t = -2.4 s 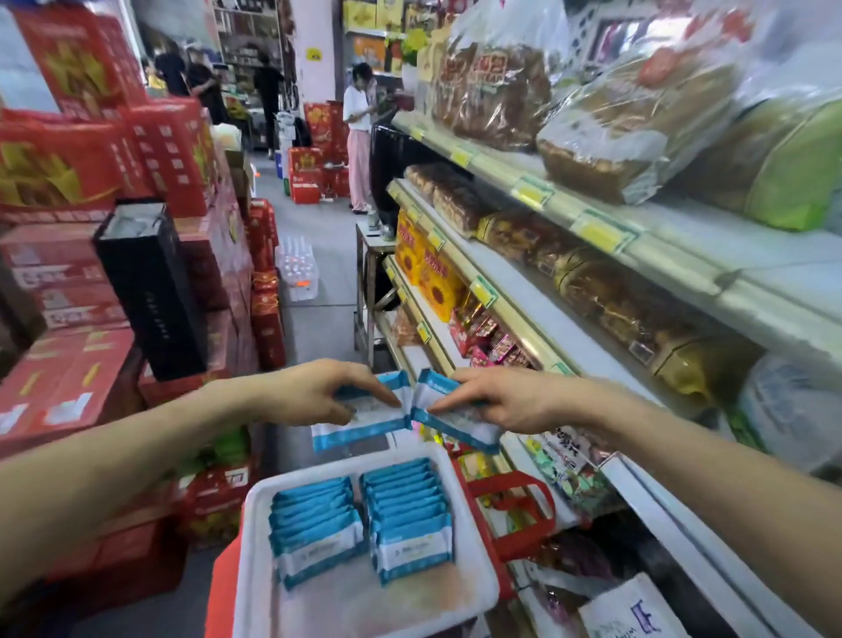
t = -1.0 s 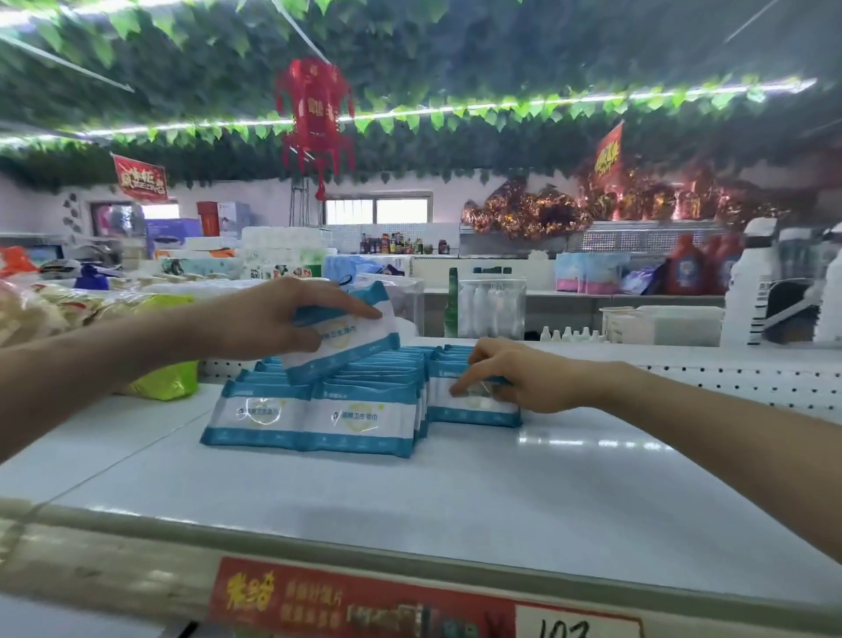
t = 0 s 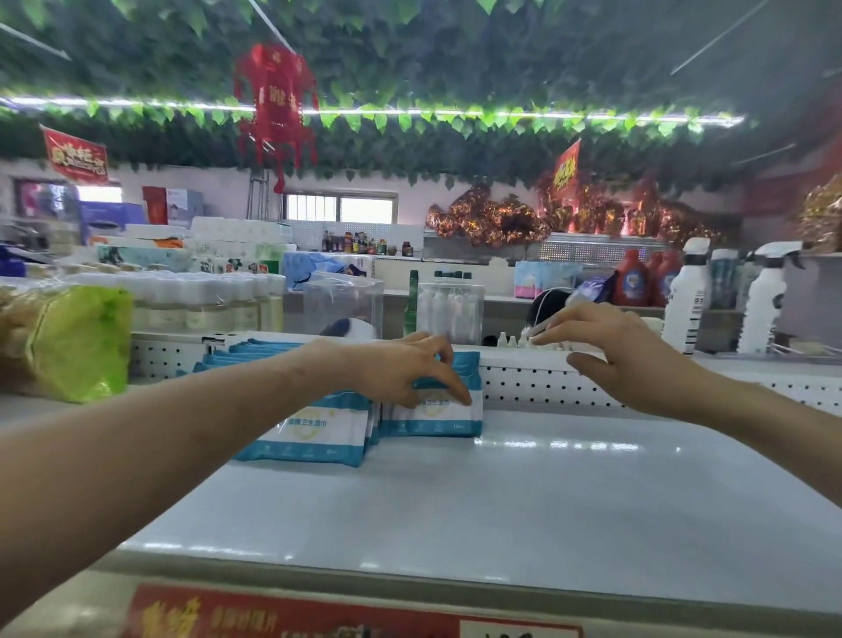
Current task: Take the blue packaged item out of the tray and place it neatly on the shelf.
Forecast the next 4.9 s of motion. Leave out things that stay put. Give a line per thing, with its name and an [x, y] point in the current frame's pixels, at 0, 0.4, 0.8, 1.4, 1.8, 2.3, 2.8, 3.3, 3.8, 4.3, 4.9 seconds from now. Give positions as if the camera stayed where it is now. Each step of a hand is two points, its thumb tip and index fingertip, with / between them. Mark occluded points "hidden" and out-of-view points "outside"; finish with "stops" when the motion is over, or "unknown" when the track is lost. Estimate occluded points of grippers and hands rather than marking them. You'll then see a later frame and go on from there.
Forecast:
blue and white wipes packet: hidden hidden hidden hidden hidden hidden hidden hidden [150, 407] [303, 353] [406, 418]
blue and white wipes packet: hidden hidden hidden hidden hidden hidden hidden outside [342, 390] [432, 416] hidden
left hand: [423, 398]/[473, 395] [365, 354]/[400, 334] outside unknown
right hand: [569, 362]/[534, 343] [454, 348]/[421, 339] outside unknown

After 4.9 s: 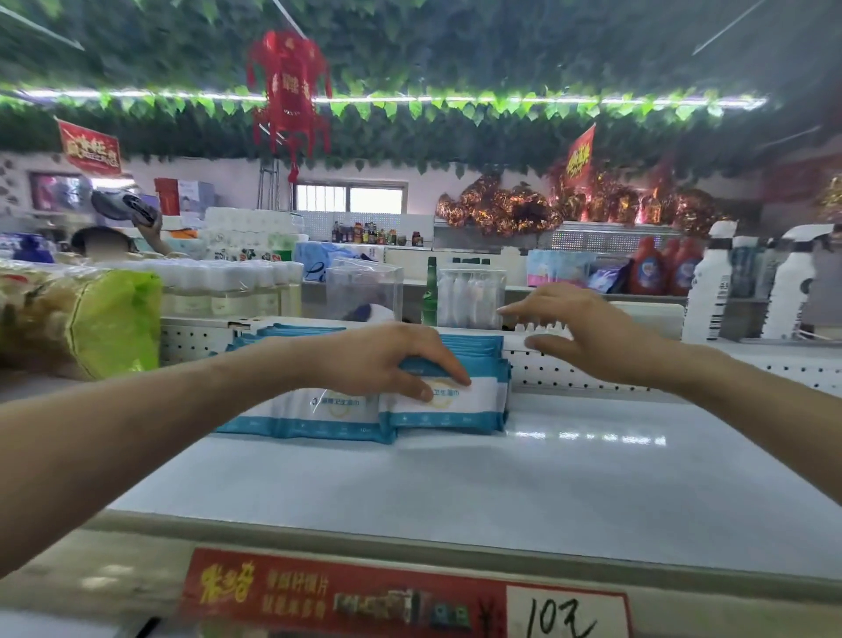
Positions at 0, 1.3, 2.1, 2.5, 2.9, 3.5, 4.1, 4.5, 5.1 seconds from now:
blue and white wipes packet: [442, 396] hidden hidden hidden hidden [363, 431] hidden hidden hidden
blue and white wipes packet: hidden hidden hidden hidden hidden outside [303, 388] [399, 418] [451, 417]
blue and white wipes packet: outside outside outside outside outside [212, 359] [454, 403] [469, 410] hidden
left hand: [436, 394]/[471, 381] outside unknown
right hand: [530, 345]/[503, 313] outside outside unknown

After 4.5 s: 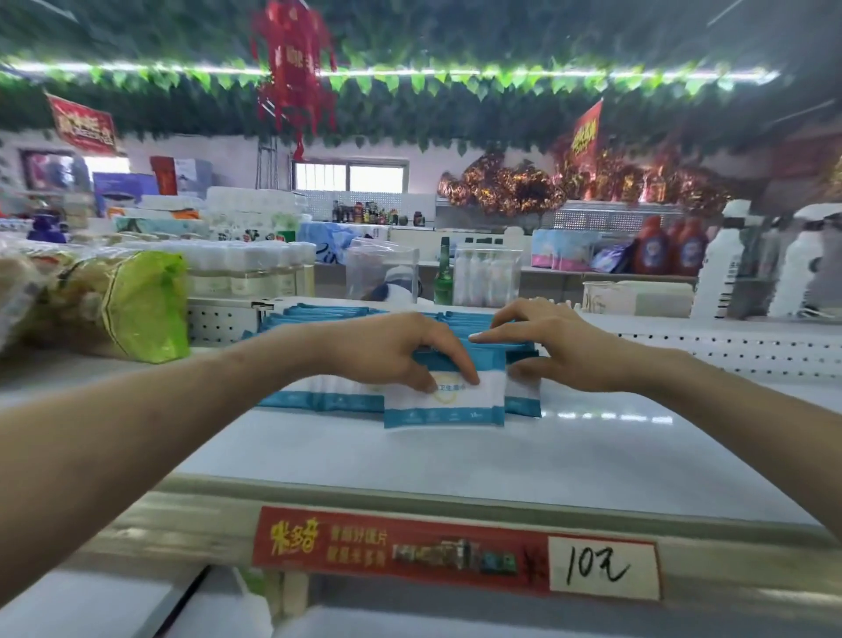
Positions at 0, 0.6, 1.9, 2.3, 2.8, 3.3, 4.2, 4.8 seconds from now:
blue and white wipes packet: [445, 388] [487, 388] hidden hidden hidden hidden [478, 387] [478, 387]
blue and white wipes packet: hidden hidden hidden hidden hidden hidden outside [86, 375]
blue and white wipes packet: outside outside outside outside outside outside [246, 377] [242, 384]
left hand: [435, 384]/[476, 378] [484, 372]/[513, 372] unknown
right hand: [509, 369]/[477, 341] [532, 314]/[502, 290] outside outside outside outside [280, 377]/[229, 360] [314, 349]/[270, 322]

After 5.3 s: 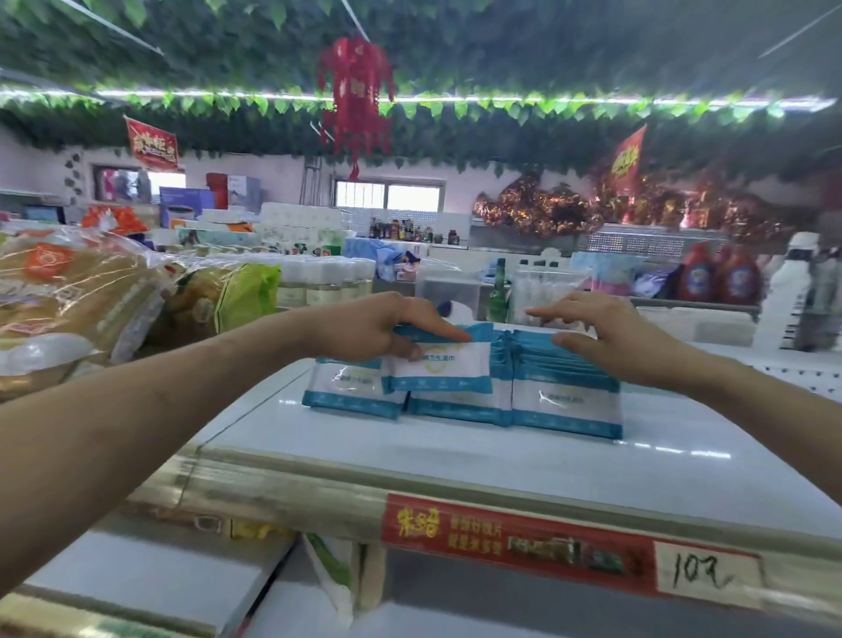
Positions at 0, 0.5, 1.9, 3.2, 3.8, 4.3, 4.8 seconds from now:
blue and white wipes packet: [438, 360] [364, 384] hidden hidden [352, 402] stops
blue and white wipes packet: hidden hidden hidden hidden outside [288, 384] [373, 394]
blue and white wipes packet: outside outside outside outside [197, 418] [452, 402] [458, 400]
left hand: [425, 349]/[467, 335] [354, 372]/[400, 362] outside unknown
right hand: [555, 336]/[530, 308] [615, 338]/[592, 313] outside outside [252, 429]/[214, 399] [462, 408]/[437, 385] [473, 401]/[440, 372]

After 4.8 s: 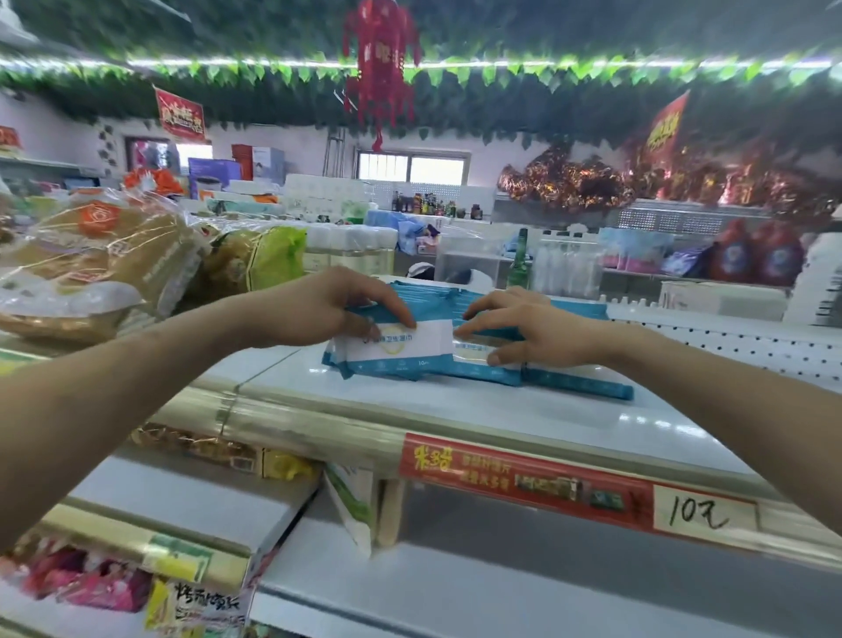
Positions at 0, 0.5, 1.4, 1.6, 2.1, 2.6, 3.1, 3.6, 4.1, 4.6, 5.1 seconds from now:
blue and white wipes packet: [395, 339] [476, 354] hidden hidden hidden hidden hidden hidden [471, 363] stops
blue and white wipes packet: hidden hidden hidden outside outside outside outside outside [355, 312] [473, 315] [586, 379]
blue and white wipes packet: hidden hidden hidden outside outside outside outside [111, 522] [492, 330] [577, 368] hidden
left hand: [383, 330]/[417, 322] [458, 347]/[488, 343] [86, 398]/[111, 381] outside outside outside outside outside [337, 303]/[381, 299] [459, 305]/[501, 303] [564, 369]/[603, 368]
right hand: [489, 358]/[458, 329] [564, 312]/[539, 285] [189, 389]/[162, 378] outside outside outside outside [83, 531]/outside [503, 325]/[462, 318] [591, 356]/[557, 353] [617, 354]/[592, 310]

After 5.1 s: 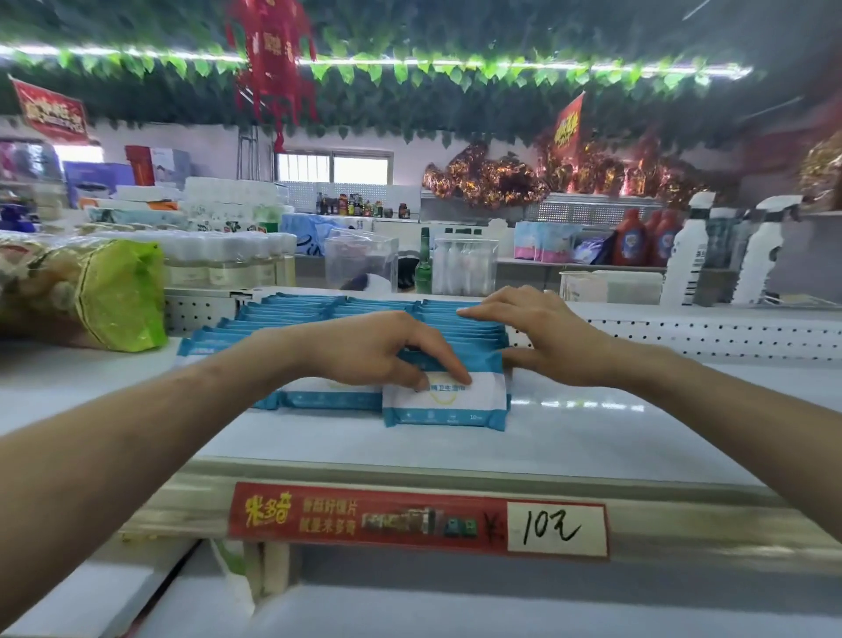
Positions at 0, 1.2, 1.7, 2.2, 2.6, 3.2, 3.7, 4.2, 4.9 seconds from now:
blue and white wipes packet: [445, 392] hidden hidden hidden hidden [465, 381] stops
blue and white wipes packet: hidden hidden hidden hidden hidden outside outside outside [289, 372]
blue and white wipes packet: outside outside outside outside outside [107, 337] [193, 382] [199, 383] [192, 398]
left hand: [429, 381]/[467, 376] outside unknown
right hand: [491, 357]/[464, 313] outside outside outside outside [138, 357]/[89, 326] [214, 400]/[175, 372] [232, 394]/[184, 366] [409, 316]/[391, 291]

